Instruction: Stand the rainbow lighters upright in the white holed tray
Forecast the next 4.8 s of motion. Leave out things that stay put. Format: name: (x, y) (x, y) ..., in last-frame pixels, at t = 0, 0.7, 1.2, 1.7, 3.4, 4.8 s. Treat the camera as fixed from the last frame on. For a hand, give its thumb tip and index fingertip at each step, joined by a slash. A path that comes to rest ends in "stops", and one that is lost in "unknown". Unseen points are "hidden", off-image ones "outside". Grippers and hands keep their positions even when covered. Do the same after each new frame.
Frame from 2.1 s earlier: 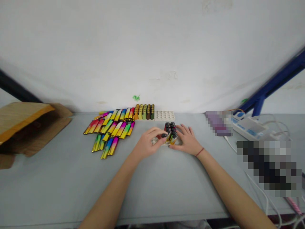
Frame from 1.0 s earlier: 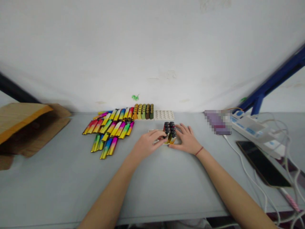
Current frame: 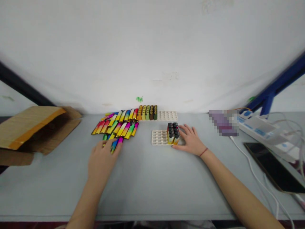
magenta-yellow rainbow lighter: (119, 142) (124, 149) (143, 130) hidden (144, 133) (139, 132)
left hand: (120, 143)/(117, 140) (124, 149)/(122, 147) (142, 119)/(147, 128) unknown

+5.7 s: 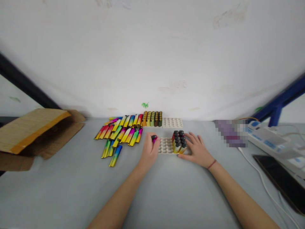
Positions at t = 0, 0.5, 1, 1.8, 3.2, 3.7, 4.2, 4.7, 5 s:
magenta-yellow rainbow lighter: (154, 139) (163, 137) (168, 137) (172, 137) stops
blue-yellow rainbow lighter: (115, 156) (115, 156) (115, 156) (115, 156) (120, 157) (133, 141) (149, 141) (146, 144) (144, 143)
left hand: (159, 139)/(158, 138) (167, 136)/(166, 133) (170, 137)/(169, 132) (167, 138)/(170, 131) (125, 153)/(118, 154) (139, 137)/(132, 138) (154, 133)/(151, 133) (144, 131)/(147, 148) (141, 135)/(145, 146)

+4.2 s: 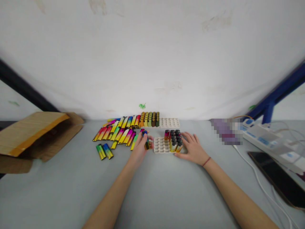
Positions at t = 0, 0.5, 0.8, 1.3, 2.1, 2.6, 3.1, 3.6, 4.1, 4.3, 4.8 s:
blue-yellow rainbow lighter: (146, 141) (143, 144) (141, 143) (142, 144) (140, 144) (153, 141) (165, 138) stops
left hand: (150, 133)/(148, 133) (141, 131)/(145, 148) (138, 135)/(142, 146) (137, 131)/(144, 147) (138, 135)/(141, 148) unknown

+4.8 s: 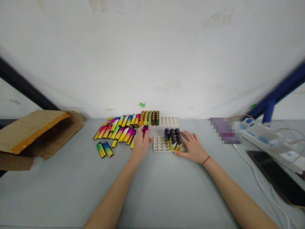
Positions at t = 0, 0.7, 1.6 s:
magenta-yellow rainbow lighter: (145, 131) (144, 139) (144, 141)
left hand: (148, 131)/(148, 129) (142, 129)/(146, 143) (143, 131)/(146, 144)

